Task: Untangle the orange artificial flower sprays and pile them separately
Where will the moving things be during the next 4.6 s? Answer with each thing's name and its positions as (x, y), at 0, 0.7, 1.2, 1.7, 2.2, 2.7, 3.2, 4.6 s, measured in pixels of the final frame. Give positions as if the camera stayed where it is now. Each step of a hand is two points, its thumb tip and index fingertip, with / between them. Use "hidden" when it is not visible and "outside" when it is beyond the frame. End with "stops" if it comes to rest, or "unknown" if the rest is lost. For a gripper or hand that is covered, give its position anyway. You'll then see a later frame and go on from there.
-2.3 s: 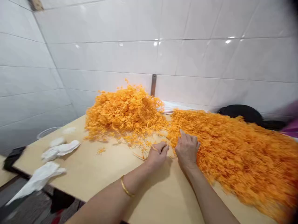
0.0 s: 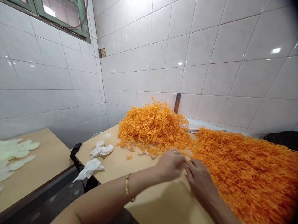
orange artificial flower spray: (158, 150) (154, 146) (151, 143) (147, 133) (153, 135) (165, 150) (174, 184) (182, 169)
left hand: (187, 165)/(189, 167) (154, 152)/(155, 135) (148, 133)/(151, 130) (144, 138)/(137, 123) (137, 131)/(133, 124) (137, 133)/(135, 125) (140, 131)/(134, 127) (161, 160)/(170, 148)
right hand: (186, 166)/(185, 168) (161, 144)/(161, 148) (163, 141)/(162, 142) (154, 135)/(156, 142) (167, 144)/(172, 154) (193, 183)/(200, 198) outside (225, 201)/(219, 203)

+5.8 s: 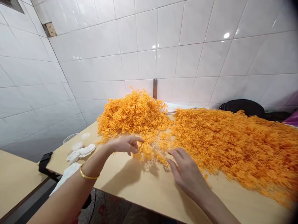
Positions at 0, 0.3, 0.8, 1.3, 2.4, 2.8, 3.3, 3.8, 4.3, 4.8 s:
orange artificial flower spray: (151, 149) (147, 145) (153, 133) (156, 127) (164, 141) (154, 127) (170, 147) (174, 136) (167, 139) (170, 141)
left hand: (137, 153)/(145, 144) (148, 134)/(154, 133) (151, 114)/(151, 117) (148, 105)/(150, 103) (151, 130)/(148, 138) (143, 125)/(159, 138) (161, 152)/(162, 154) (166, 139)/(167, 142) (159, 142)/(157, 141) (167, 144)/(166, 145)
right hand: (171, 160)/(167, 157) (152, 158)/(149, 150) (168, 151)/(163, 152) (203, 136)/(194, 142) (189, 112)/(186, 114) (171, 103)/(168, 102) (197, 164)/(191, 150) (198, 154)/(197, 156) (181, 138)/(179, 136) (190, 137)/(189, 137)

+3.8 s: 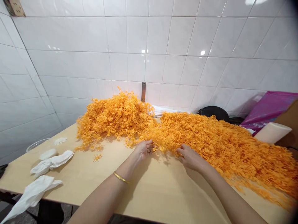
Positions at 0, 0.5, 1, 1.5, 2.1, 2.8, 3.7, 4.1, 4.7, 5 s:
orange artificial flower spray: (161, 138) (154, 142) stops
left hand: (153, 142)/(154, 144) (146, 145)/(144, 144) (154, 147)/(153, 147) (153, 142)/(154, 144) (157, 147)/(156, 148) (157, 147)/(156, 148) (155, 143)/(154, 147) (152, 139)/(149, 142) (151, 139)/(150, 141) (154, 140)/(152, 142)
right hand: (181, 154)/(180, 157) (166, 140)/(165, 139) (175, 139)/(173, 139) (159, 144)/(158, 150) (158, 148)/(158, 148) (163, 147)/(165, 152) (157, 153)/(157, 160) (156, 156)/(158, 163) (160, 154)/(156, 155) (155, 155)/(156, 156)

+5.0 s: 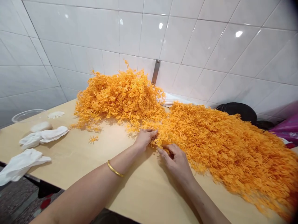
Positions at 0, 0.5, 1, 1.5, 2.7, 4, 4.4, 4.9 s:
orange artificial flower spray: (163, 134) (164, 134) (164, 131) (167, 132) (163, 135) (159, 145) (157, 145) (159, 147)
left hand: (161, 132)/(159, 133) (163, 133)/(160, 137) (161, 132)/(158, 134) (165, 135)/(165, 139) (164, 151)/(161, 151) (156, 169)/(148, 179) (153, 164)/(147, 174) (153, 171)/(152, 179)
right hand: (160, 150)/(160, 150) (162, 150)/(169, 161) (161, 151)/(160, 158) (164, 145)/(164, 149) (174, 157)/(163, 143) (159, 194)/(157, 202) (181, 183)/(173, 181) (165, 160)/(166, 169)

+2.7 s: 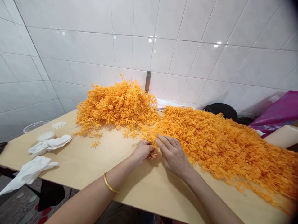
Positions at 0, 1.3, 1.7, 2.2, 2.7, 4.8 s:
orange artificial flower spray: (156, 135) (152, 143) (151, 144) (153, 145) (156, 144) (156, 144)
left hand: (157, 148)/(155, 149) (152, 164)/(145, 173) (149, 161)/(144, 170) (150, 167)/(149, 174) (152, 169)/(149, 175) (152, 155)/(150, 157)
right hand: (166, 152)/(156, 142) (154, 183)/(153, 190) (170, 171)/(165, 171) (158, 155)/(160, 164) (163, 154)/(164, 157) unknown

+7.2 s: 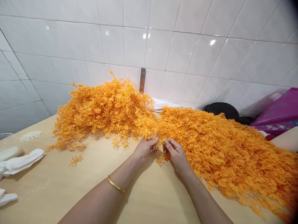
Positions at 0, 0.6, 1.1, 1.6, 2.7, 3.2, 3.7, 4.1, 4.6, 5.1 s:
orange artificial flower spray: (153, 132) (156, 132) (152, 132) (154, 132) (163, 133) (160, 134) (162, 137) (164, 141) (164, 132) (153, 134)
left hand: (159, 139)/(155, 140) (165, 142)/(159, 147) (159, 138)/(152, 142) (163, 141)/(158, 145) (158, 137)/(155, 139) (143, 134)/(143, 133) (144, 139)/(140, 142) (173, 162)/(178, 179) (166, 141)/(166, 142) (160, 142)/(161, 143)
right hand: (166, 142)/(165, 148) (170, 138)/(170, 148) (193, 134)/(189, 137) (171, 137)/(172, 134) unknown

